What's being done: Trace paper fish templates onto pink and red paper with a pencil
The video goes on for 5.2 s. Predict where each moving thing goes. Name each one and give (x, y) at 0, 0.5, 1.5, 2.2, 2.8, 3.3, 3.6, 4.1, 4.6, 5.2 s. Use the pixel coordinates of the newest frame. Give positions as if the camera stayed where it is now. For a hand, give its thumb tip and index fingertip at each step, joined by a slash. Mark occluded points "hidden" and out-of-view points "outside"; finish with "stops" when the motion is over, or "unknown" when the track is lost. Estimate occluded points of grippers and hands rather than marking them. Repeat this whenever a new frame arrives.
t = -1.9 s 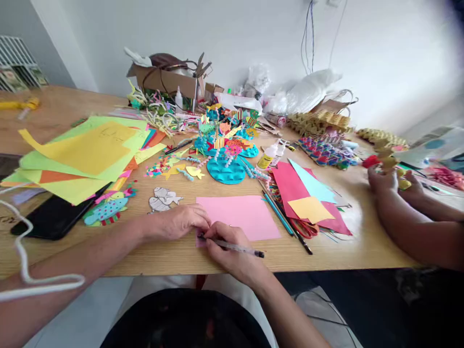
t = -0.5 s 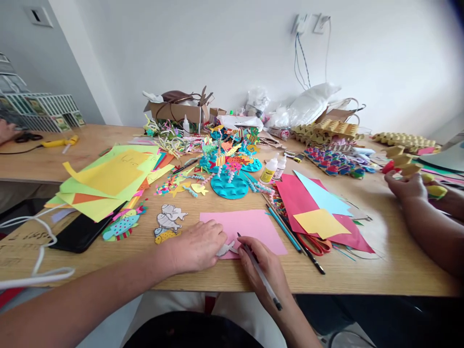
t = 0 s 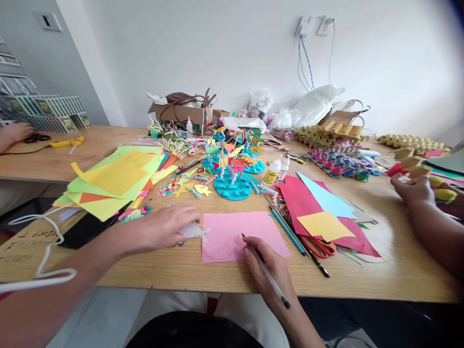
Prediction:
clear pen with black ends: (266, 272) (266, 272) (272, 276) (270, 274) (269, 274) (267, 274) (267, 275) (268, 275) (267, 275) (254, 238)
plain gray paper fish template: (194, 231) (141, 240) stops
striped white paper fish template: (170, 221) (170, 221) (170, 221) (170, 221) (170, 221) (170, 221) (168, 220) (171, 217) (161, 208) (233, 226)
left hand: (182, 234)/(196, 232) (130, 239)/(150, 236) (165, 220)/(167, 220) (162, 221)/(166, 218) (160, 220)/(165, 217) (162, 221)/(166, 220) (163, 224)/(168, 222) (162, 219)/(165, 224) (154, 205)/(167, 209) (218, 227)/(217, 236)
right hand: (249, 247)/(242, 242) (248, 247)/(242, 242) (250, 248)/(245, 243) (249, 248)/(243, 244) (250, 249)/(244, 244) (249, 249)/(243, 244) (250, 250)/(243, 245) (249, 249)/(242, 244) (249, 249)/(242, 245) (233, 230)/(232, 221)

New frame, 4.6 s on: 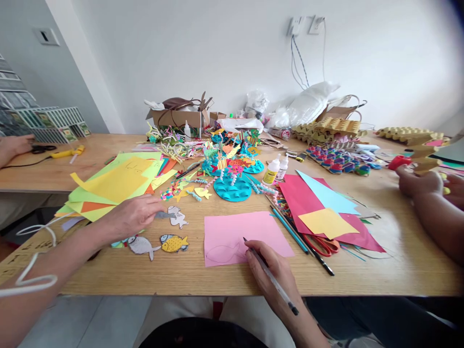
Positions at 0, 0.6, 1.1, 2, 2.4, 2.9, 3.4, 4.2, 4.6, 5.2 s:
clear pen with black ends: (270, 276) (255, 239) (252, 235) (247, 241) (246, 241) (243, 241) (243, 240) (233, 237) (255, 230) (243, 231)
striped white paper fish template: (161, 214) (232, 228) (221, 231) (223, 233) (223, 235) (223, 234) (224, 233) (221, 233) (224, 233) (213, 235)
left hand: (154, 211)/(168, 214) (219, 230)/(218, 239) (204, 227)/(217, 232) (206, 229)/(217, 243) (204, 234)/(221, 244) (203, 233)/(222, 240) (206, 233)/(223, 241) (207, 237)/(228, 243) (211, 235)/(223, 244) (217, 230)/(219, 244)
right hand: (251, 251)/(244, 247) (233, 233)/(232, 224) (235, 235)/(232, 226) (236, 236)/(230, 228) (236, 236)/(230, 228) (234, 232)/(227, 228) (233, 233)/(226, 228) (223, 241)/(218, 229) (236, 221)/(227, 223) (228, 240)/(223, 239)

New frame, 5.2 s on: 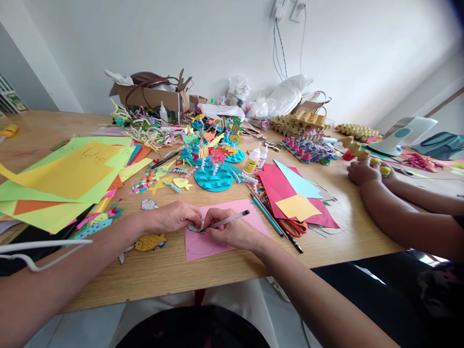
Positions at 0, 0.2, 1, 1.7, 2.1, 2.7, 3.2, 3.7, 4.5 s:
clear pen with black ends: (225, 221) (223, 220) (217, 221) (213, 227) (212, 226) (212, 225) (216, 227) (224, 228) (230, 229)
left hand: (198, 222)/(201, 236) (197, 223)/(199, 235) (193, 223)/(197, 228) (193, 219)/(192, 225) (192, 219)/(192, 224) (191, 219)/(191, 224) (193, 221)/(196, 227) (198, 226)/(200, 236) (202, 228)/(203, 238)
right hand: (210, 232)/(205, 231) (209, 232)/(204, 232) (204, 231)/(200, 233) (195, 228)/(194, 231) (195, 228)/(194, 231) (195, 228)/(193, 230) (200, 232)/(197, 233) (208, 234)/(205, 236) (214, 235)/(210, 237)

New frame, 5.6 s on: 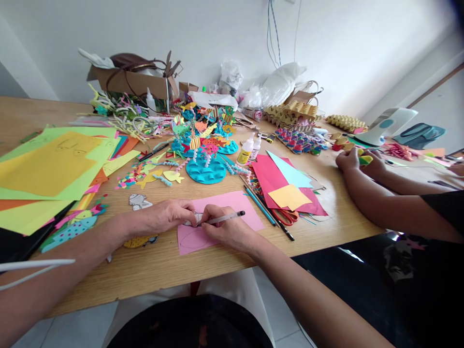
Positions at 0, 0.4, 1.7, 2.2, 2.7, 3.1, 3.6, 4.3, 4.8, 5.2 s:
clear pen with black ends: (221, 218) (220, 219) (220, 218) (224, 213) (227, 208) (227, 208) (227, 210) (231, 210) stops
left hand: (196, 222)/(197, 229) (194, 220)/(196, 231) (194, 220)/(196, 230) (190, 218)/(193, 230) (197, 219)/(193, 230) (197, 219)/(203, 225) (190, 219)/(205, 222) (191, 219)/(211, 221) stops
right hand: (205, 227)/(202, 228) (205, 226)/(201, 228) (205, 225)/(203, 227) (210, 222)/(208, 223) (214, 218)/(212, 218) (214, 217)/(213, 217) (213, 218)/(213, 217) (218, 218)/(217, 219) stops

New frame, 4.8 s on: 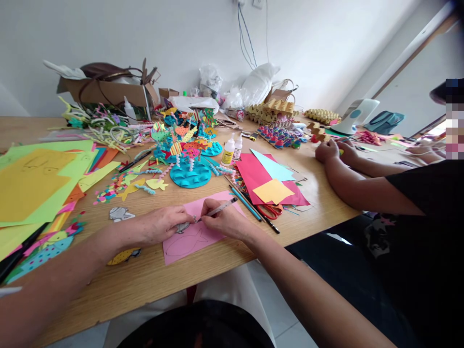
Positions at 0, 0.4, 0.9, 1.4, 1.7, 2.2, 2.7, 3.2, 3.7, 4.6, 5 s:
clear pen with black ends: (217, 210) (216, 209) (214, 208) (215, 208) (215, 208) (214, 207) (209, 206) (209, 207) (203, 207) stops
left hand: (177, 226)/(197, 224) (178, 226)/(197, 224) (176, 225)/(196, 224) (175, 225)/(197, 225) (175, 226)/(196, 225) (175, 226)/(195, 226) (176, 225)/(191, 229) (169, 231)/(189, 236) (166, 235)/(189, 235) (164, 235)/(188, 234) (163, 236)/(188, 233)
right hand: (205, 220)/(204, 220) (205, 220)/(205, 220) (202, 219)/(202, 218) (203, 218)/(203, 217) (203, 216)/(203, 216) (203, 215)/(203, 215) (197, 217)/(196, 217) (197, 217)/(195, 217) (193, 217)/(190, 218) (190, 217)/(189, 218) (188, 216)/(188, 217)

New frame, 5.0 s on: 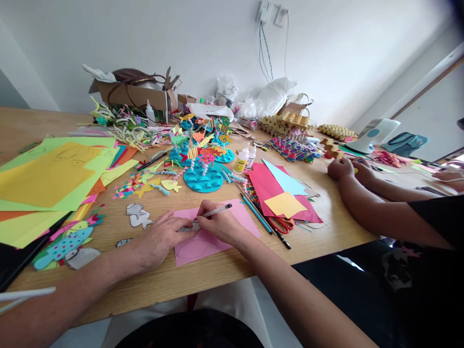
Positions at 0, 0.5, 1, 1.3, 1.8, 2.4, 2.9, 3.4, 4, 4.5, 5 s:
clear pen with black ends: (213, 212) (211, 210) (209, 210) (207, 211) (204, 211) (200, 212) (199, 213) (198, 214) (224, 213) (234, 243) (235, 242)
left hand: (173, 237)/(198, 237) (175, 238)/(198, 235) (175, 239)/(197, 236) (173, 238)/(196, 236) (165, 240)/(190, 239) (165, 237)/(187, 238) (166, 240)/(185, 238) (167, 240)/(183, 240) (164, 237)/(187, 238) (184, 234)/(190, 228) (189, 231)/(193, 228)
right hand: (200, 220)/(201, 221) (199, 221)/(198, 221) (199, 221)/(197, 221) (196, 223)/(195, 222) (193, 224)/(192, 223) (186, 226)/(187, 224) (186, 226)/(185, 225) (183, 228)/(182, 228) (204, 214)/(202, 215) (220, 228)/(212, 223) (222, 227)/(214, 222)

